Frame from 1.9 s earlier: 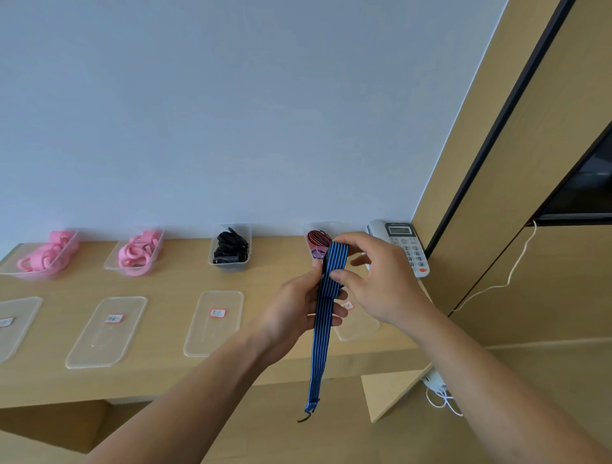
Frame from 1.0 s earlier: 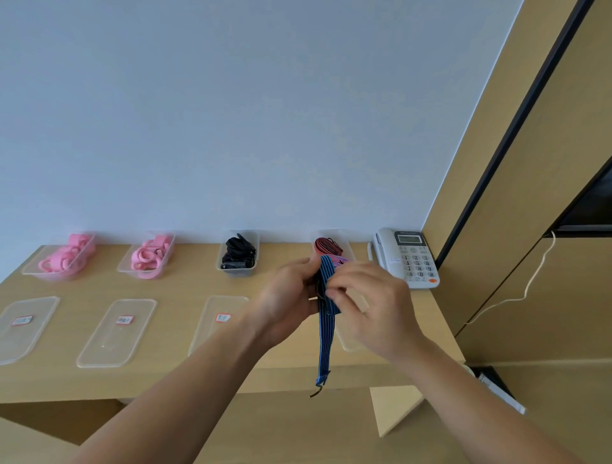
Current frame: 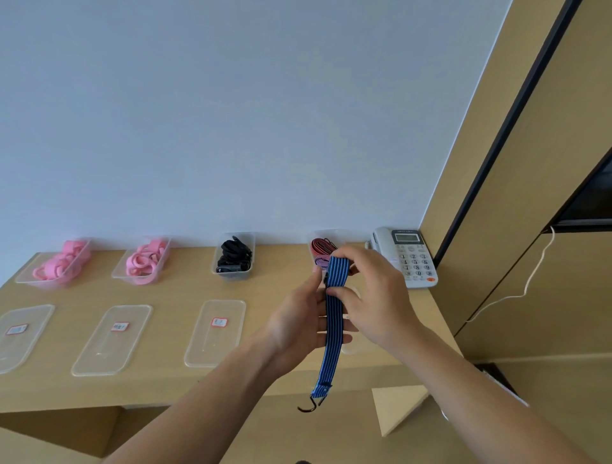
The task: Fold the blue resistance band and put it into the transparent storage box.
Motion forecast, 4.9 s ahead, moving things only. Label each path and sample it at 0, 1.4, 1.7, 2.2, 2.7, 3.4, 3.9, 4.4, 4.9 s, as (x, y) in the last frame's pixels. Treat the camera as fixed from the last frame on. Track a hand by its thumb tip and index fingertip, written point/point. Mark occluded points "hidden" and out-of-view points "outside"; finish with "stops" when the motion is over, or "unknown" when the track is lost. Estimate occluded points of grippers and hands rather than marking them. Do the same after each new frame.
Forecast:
blue striped resistance band: (335, 306) (324, 293) (327, 296) (328, 303) (317, 297) (273, 298) (259, 308) (297, 276) (323, 239)
left hand: (321, 267)/(356, 295) (308, 281)/(335, 314) (329, 332)/(341, 310) (317, 307)/(339, 301) (323, 274)/(332, 287) (271, 296)/(281, 285) (257, 313)/(272, 300) (302, 286)/(303, 265) (318, 249)/(307, 252)
right hand: (334, 286)/(335, 256) (328, 277)/(326, 241) (335, 283)/(332, 252) (326, 303)/(323, 278) (326, 317)/(316, 304) (304, 320)/(291, 313) (274, 310)/(272, 294) (294, 277)/(298, 264) (322, 243)/(326, 232)

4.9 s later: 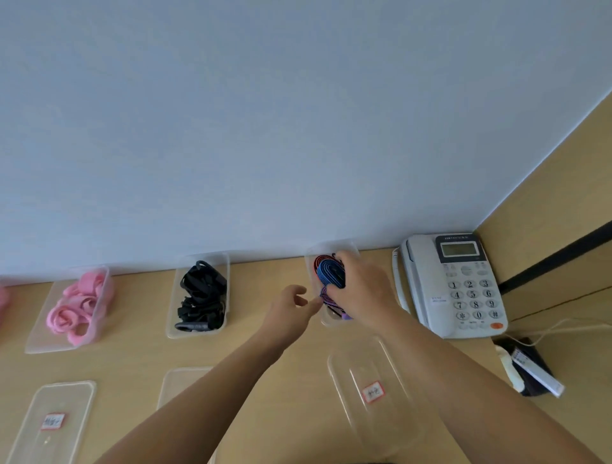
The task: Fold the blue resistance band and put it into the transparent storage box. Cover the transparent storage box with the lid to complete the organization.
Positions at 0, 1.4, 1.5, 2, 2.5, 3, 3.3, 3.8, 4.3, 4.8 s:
clear plastic lid with label: (375, 394) (361, 406) (350, 408) (338, 284) (339, 280) (337, 281) stops
left hand: (323, 295)/(307, 289) (309, 323)/(301, 292) (299, 325)/(293, 303) (303, 283)/(308, 286) (314, 271)/(308, 274) (311, 273)/(310, 276) (312, 273)/(310, 276) (311, 272)/(310, 275) (313, 257)/(309, 258) (313, 259)/(307, 258)
right hand: (328, 283)/(334, 262) (331, 419)/(352, 365) (319, 428)/(340, 371) (303, 285)/(330, 247) (306, 281)/(333, 248) (305, 282)/(331, 251) (305, 281)/(330, 249) (303, 283)/(330, 248) (306, 285)/(330, 253) (310, 280)/(329, 252)

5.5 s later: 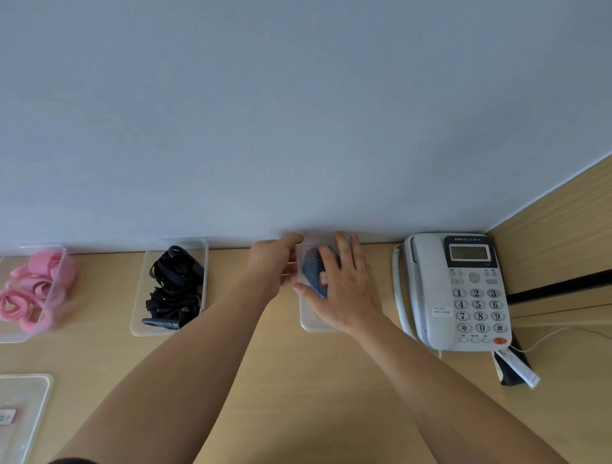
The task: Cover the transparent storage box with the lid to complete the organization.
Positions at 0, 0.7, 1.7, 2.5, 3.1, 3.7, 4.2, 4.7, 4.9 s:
clear plastic lid with label: (329, 284) (328, 279) (350, 270) stops
clear plastic lid with label: (152, 429) (152, 429) (123, 446) (168, 283) (168, 300) (165, 301) (165, 288) stops
clear box of black cords: (172, 287) (172, 287) (172, 287) (172, 287) (171, 302) (169, 302) (167, 291) (172, 289) (172, 289)
left hand: (303, 237)/(300, 247) (316, 329)/(310, 265) (53, 446)/(55, 412) (148, 270)/(150, 271) (149, 287)/(145, 288) (143, 326)/(150, 257) (144, 343)/(147, 260) (7, 343)/(14, 328) outside
right hand: (299, 280)/(322, 244) (334, 299)/(353, 266) outside/(117, 403) (117, 303)/(155, 258) (133, 305)/(162, 274) (160, 284)/(193, 252) (159, 307)/(195, 271) (85, 329)/(108, 313) outside/(19, 372)

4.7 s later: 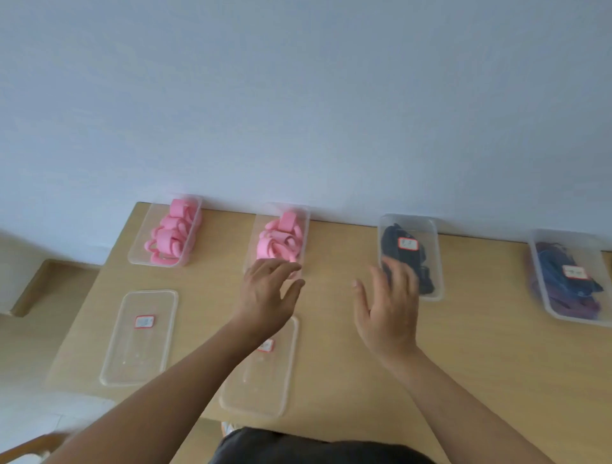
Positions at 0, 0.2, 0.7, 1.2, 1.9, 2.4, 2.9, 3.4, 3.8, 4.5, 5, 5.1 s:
clear plastic lid with label: (262, 365) (262, 365) (239, 344) (271, 241) (274, 253) (272, 264) (270, 261) (274, 241) stops
clear plastic lid with label: (140, 337) (140, 337) (140, 337) (140, 337) (140, 337) (140, 337) (140, 337) (140, 337) (140, 337) (127, 333) (142, 250) (152, 233)
clear box of pink bands: (279, 239) (279, 239) (279, 239) (279, 239) (274, 253) (272, 266) (271, 263) (274, 244) stops
left hand: (298, 279)/(295, 268) (229, 288)/(228, 279) (190, 289)/(194, 287) (242, 229)/(246, 231) (258, 240)/(250, 241) (253, 247)/(246, 246) (256, 302)/(268, 228) (259, 272)/(264, 211) (251, 271)/(256, 222) (85, 298)/(91, 282) (99, 242)/(110, 237) (108, 229)/(121, 227)
right hand: (365, 278)/(377, 269) (260, 328)/(286, 307) (199, 348)/(230, 309) (239, 244)/(271, 213) (240, 246)/(273, 219) (269, 246)/(288, 228) (261, 271)/(292, 249) (266, 249)/(293, 227) (267, 252)/(291, 228) (86, 351)/(127, 309) (103, 263)/(141, 233) (115, 243)/(153, 217)

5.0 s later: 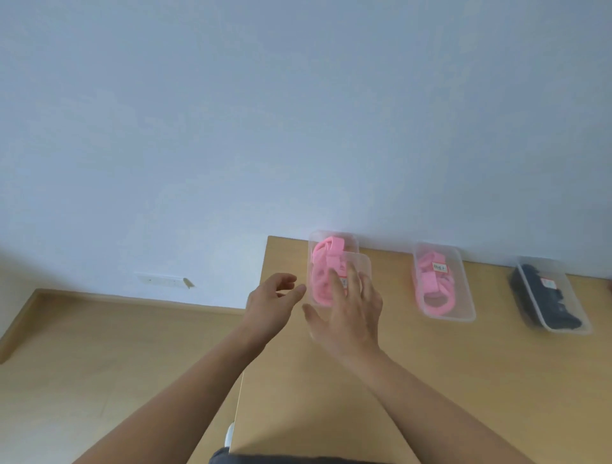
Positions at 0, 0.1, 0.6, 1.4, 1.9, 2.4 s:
clear plastic lid with label: (341, 292) (342, 269) (341, 252) (343, 264) stops
left hand: (301, 284)/(295, 277) (305, 269)/(298, 265) (314, 258)/(309, 261) (313, 267)/(311, 270) (313, 265)/(305, 256) (316, 264)/(323, 239)
right hand: (305, 306)/(329, 273) (305, 284)/(331, 255) (302, 273)/(325, 244) (323, 272)/(326, 256) (329, 265)/(340, 245) (336, 269)/(342, 245)

